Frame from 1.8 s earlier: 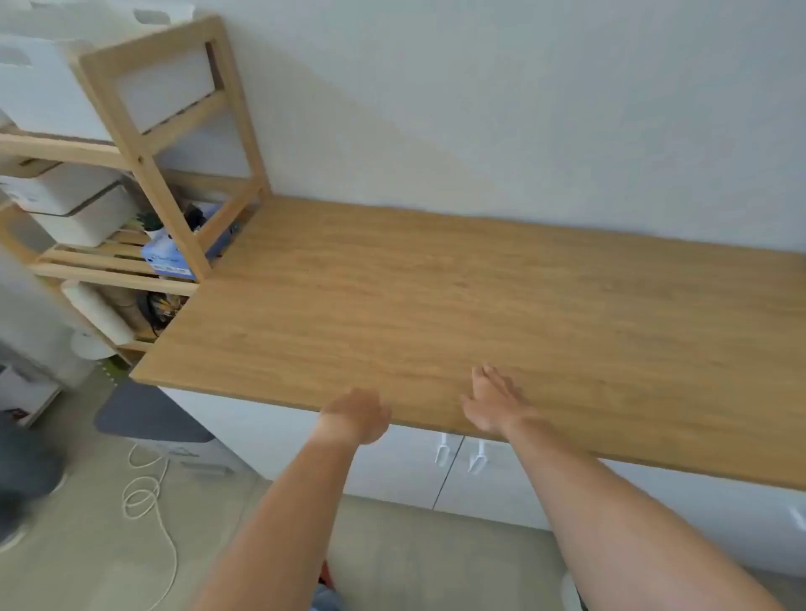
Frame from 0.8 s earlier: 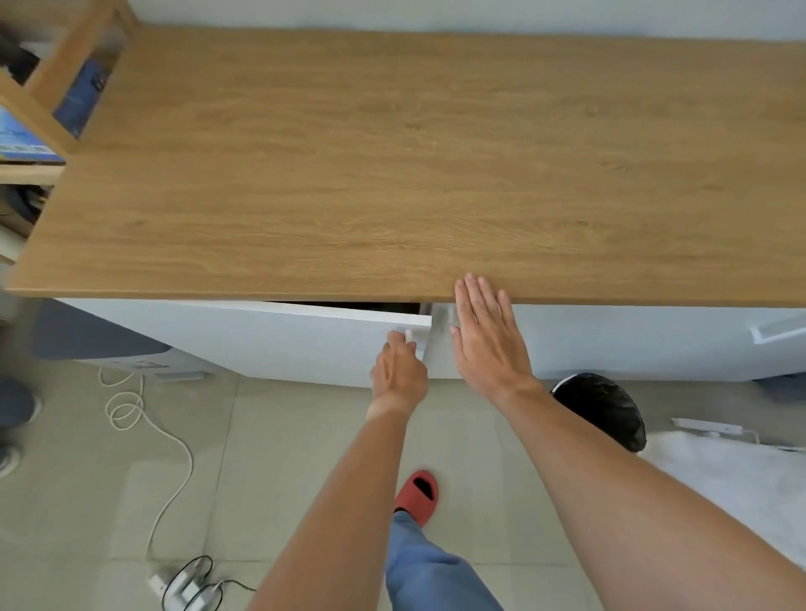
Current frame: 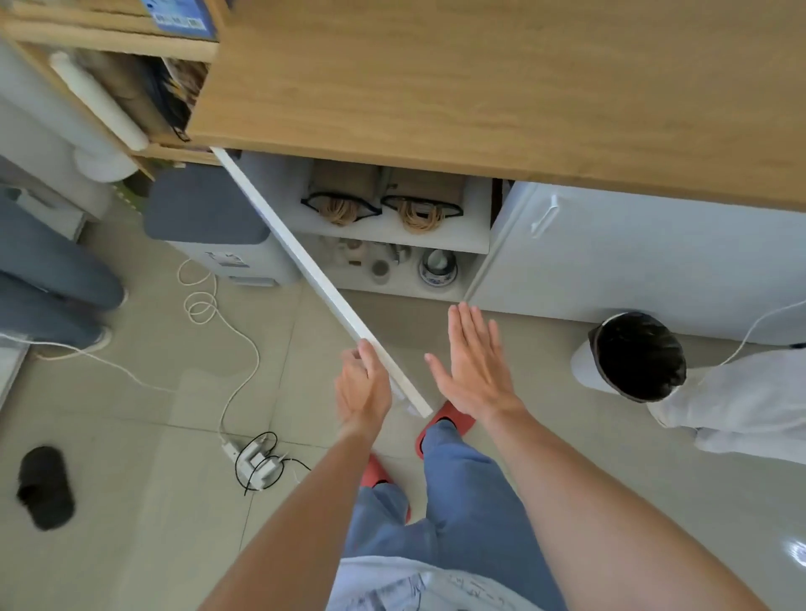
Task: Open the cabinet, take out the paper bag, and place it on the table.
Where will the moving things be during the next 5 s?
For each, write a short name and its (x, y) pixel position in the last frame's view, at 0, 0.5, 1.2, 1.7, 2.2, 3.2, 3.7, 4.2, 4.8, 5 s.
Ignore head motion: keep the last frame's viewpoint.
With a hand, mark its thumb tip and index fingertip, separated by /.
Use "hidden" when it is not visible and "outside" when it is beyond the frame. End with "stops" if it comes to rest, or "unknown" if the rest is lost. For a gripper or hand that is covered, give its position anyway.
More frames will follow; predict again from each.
white cabinet door: (321, 287) (254, 317) (213, 303) (248, 240) stops
striped zip pouch of small paper bags: (343, 186) (343, 186) (343, 186) (343, 186) (343, 176) (281, 255) (298, 96) (351, 16) stops
left hand: (364, 343)/(375, 365) (232, 382)/(235, 392) (197, 360)/(184, 331) (314, 238)/(302, 221) (328, 180)/(311, 171) (248, 295)/(256, 307) (253, 137)/(263, 155) (324, 46)/(321, 48) (303, 19)/outside (300, 93)/(283, 77)
right hand: (429, 352)/(457, 305) (327, 363)/(347, 315) (305, 338)/(325, 299) (351, 244)/(368, 221) (341, 181)/(372, 174) (265, 293)/(308, 249) (280, 140)/(329, 98) (333, 41)/(369, 11) (359, 50)/(400, 27) (368, 133)/(400, 128)

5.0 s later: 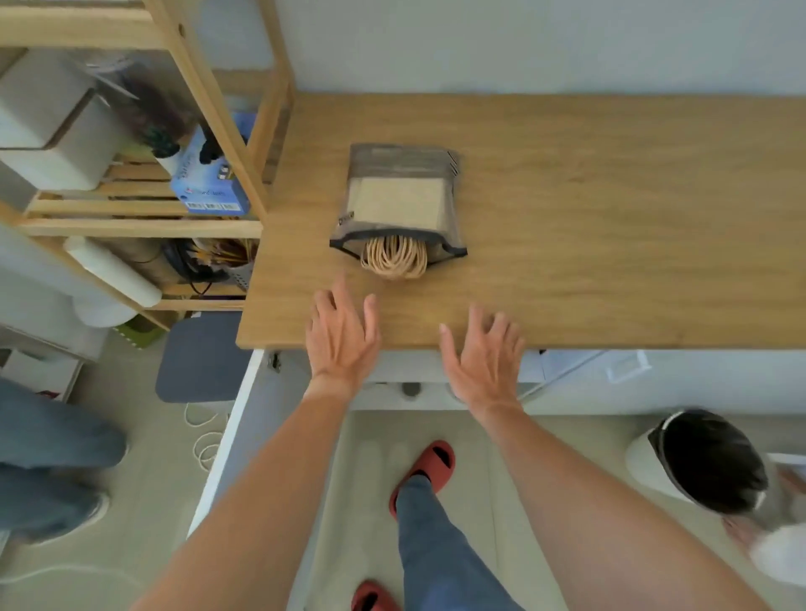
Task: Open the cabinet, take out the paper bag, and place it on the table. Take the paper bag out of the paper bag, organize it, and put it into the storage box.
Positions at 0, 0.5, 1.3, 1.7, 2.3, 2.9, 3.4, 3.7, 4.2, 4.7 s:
striped zip pouch of large paper bags: (463, 324) (463, 324) (463, 342) (468, 450) (526, 438) (544, 238) (535, 197) stops
left hand: (369, 298)/(344, 277) (426, 379)/(415, 368) (443, 351)/(424, 331) (438, 479)/(419, 455) (467, 493)/(440, 439) (500, 271)/(509, 256) (512, 221)/(487, 194) (503, 223)/(478, 202) (430, 255)/(407, 245) (408, 245)/(391, 257)
right hand: (444, 327)/(473, 310) (471, 385)/(493, 363) (465, 358)/(491, 337) (476, 485)/(505, 454) (539, 515)/(585, 463) (560, 273)/(591, 244) (547, 231)/(575, 209) (552, 222)/(583, 197) (450, 250)/(456, 247) (435, 260)/(442, 214)

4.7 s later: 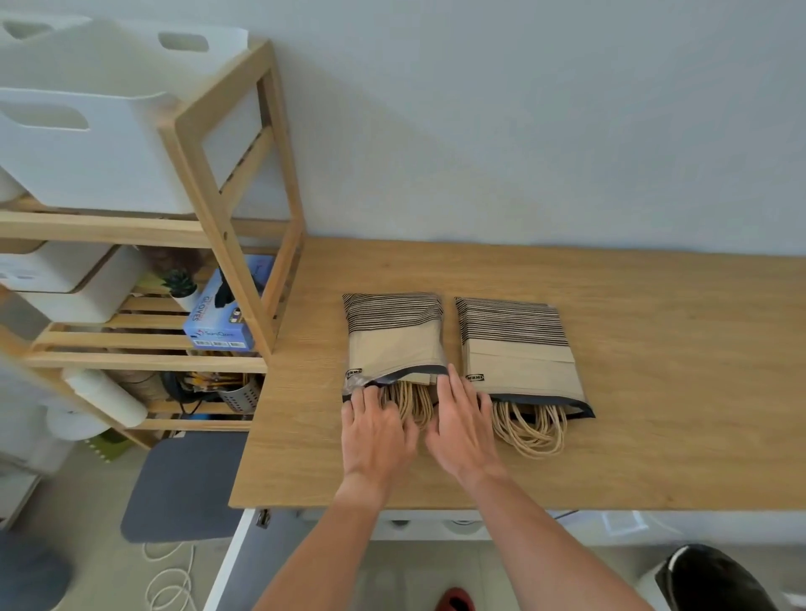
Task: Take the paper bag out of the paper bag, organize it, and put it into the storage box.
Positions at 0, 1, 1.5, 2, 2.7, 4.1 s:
striped zip pouch of small paper bags: (395, 344) (396, 348) (395, 357) (393, 361) (400, 350) (397, 329)
left hand: (408, 412)/(391, 418) (424, 436)/(406, 432) (406, 444)/(398, 457) (441, 460)/(420, 457) (374, 387)/(377, 382) (379, 397)/(356, 402)
right hand: (432, 420)/(439, 376) (456, 413)/(439, 372) (432, 420)/(429, 378) (445, 420)/(431, 394) (457, 420)/(433, 398) (423, 484)/(406, 415)

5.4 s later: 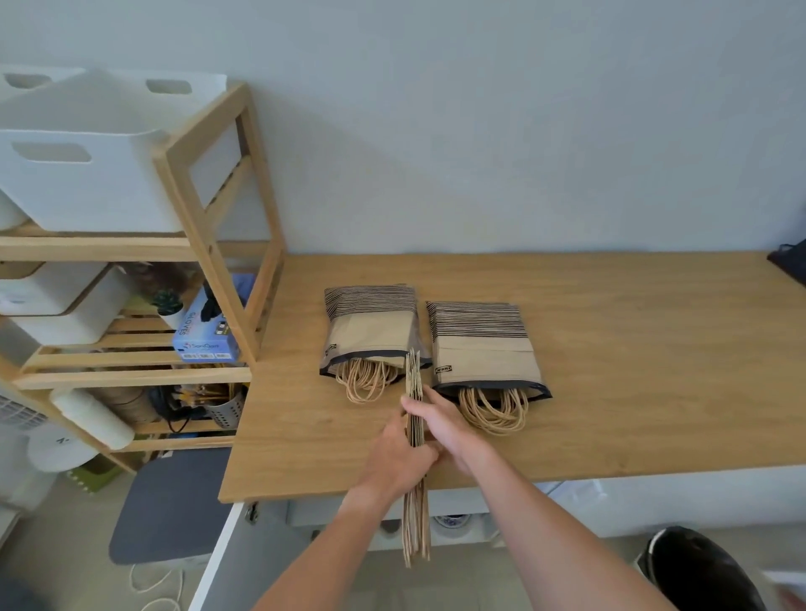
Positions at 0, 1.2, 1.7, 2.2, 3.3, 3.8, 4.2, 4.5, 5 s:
stack of small brown paper bags: (414, 416) (412, 419) (415, 418) (413, 418) (410, 417) (419, 412) (414, 419) (401, 426) (389, 402)
left hand: (440, 450)/(420, 405) (424, 416)/(394, 384) (414, 412)/(406, 387) (397, 415)/(405, 385) (421, 421)/(404, 389) (409, 430)/(420, 423) (362, 477)/(378, 427) (378, 438)/(375, 420) (384, 412)/(356, 380)
right hand: (401, 392)/(410, 381) (417, 384)/(425, 385) (420, 385)/(430, 389) (417, 384)/(421, 387) (422, 376)/(416, 391) (397, 405)/(412, 410) (421, 428)/(418, 427) (408, 418)/(393, 425) (431, 360)/(421, 388)

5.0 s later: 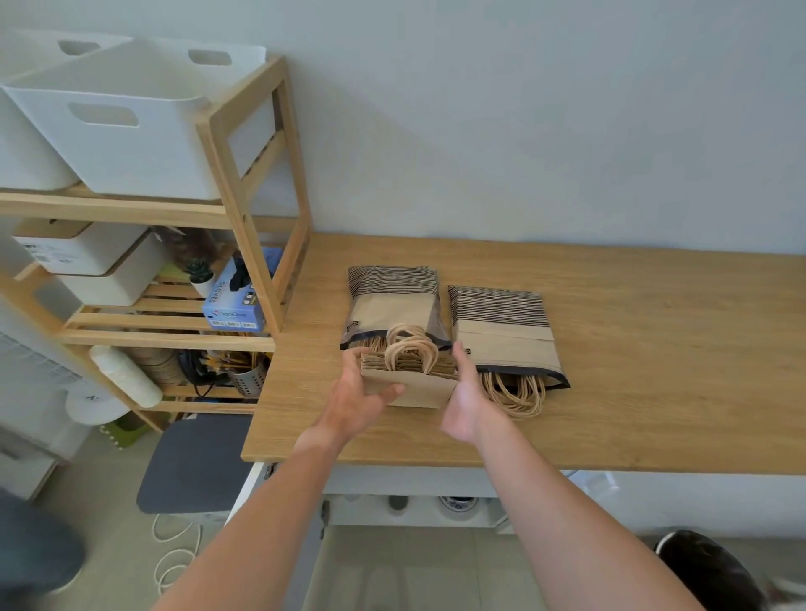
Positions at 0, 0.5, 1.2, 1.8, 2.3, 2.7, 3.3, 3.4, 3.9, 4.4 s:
stack of small brown paper bags: (408, 378) (404, 370) (409, 370) (451, 231) outside outside outside outside outside outside
left hand: (403, 387)/(377, 354) (405, 373)/(373, 337) (399, 373)/(396, 345) (427, 235)/(423, 208) (273, 3)/outside outside outside outside outside outside
right hand: (452, 340)/(440, 368) (450, 321)/(426, 328) (421, 377)/(416, 357) (442, 233)/(429, 220) (323, 27)/(310, 22) outside (53, 132)/(46, 96) (56, 135)/(47, 100) (24, 143)/(45, 126) (22, 136)/(52, 115)

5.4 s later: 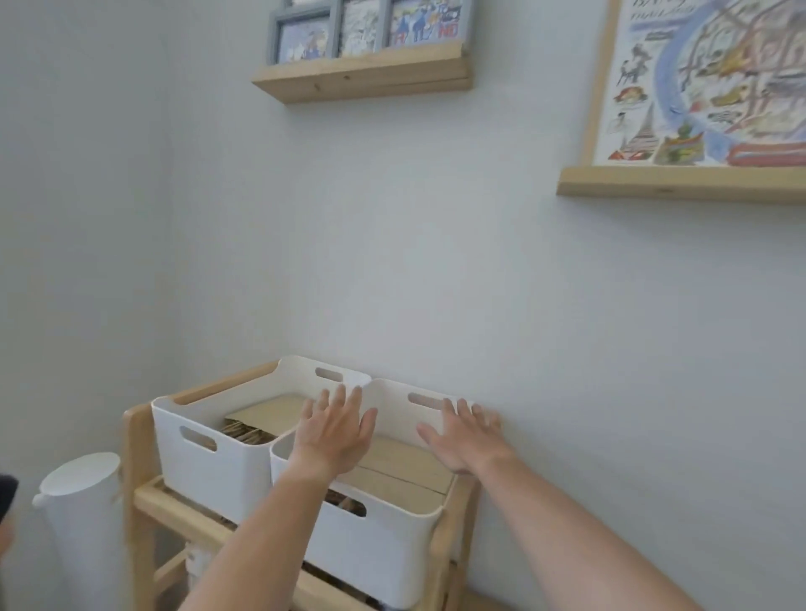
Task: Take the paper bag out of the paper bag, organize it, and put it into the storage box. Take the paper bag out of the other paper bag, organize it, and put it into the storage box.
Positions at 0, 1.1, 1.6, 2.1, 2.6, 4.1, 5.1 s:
left hand: (369, 408)/(357, 387) outside unknown
right hand: (420, 422)/(443, 399) outside unknown

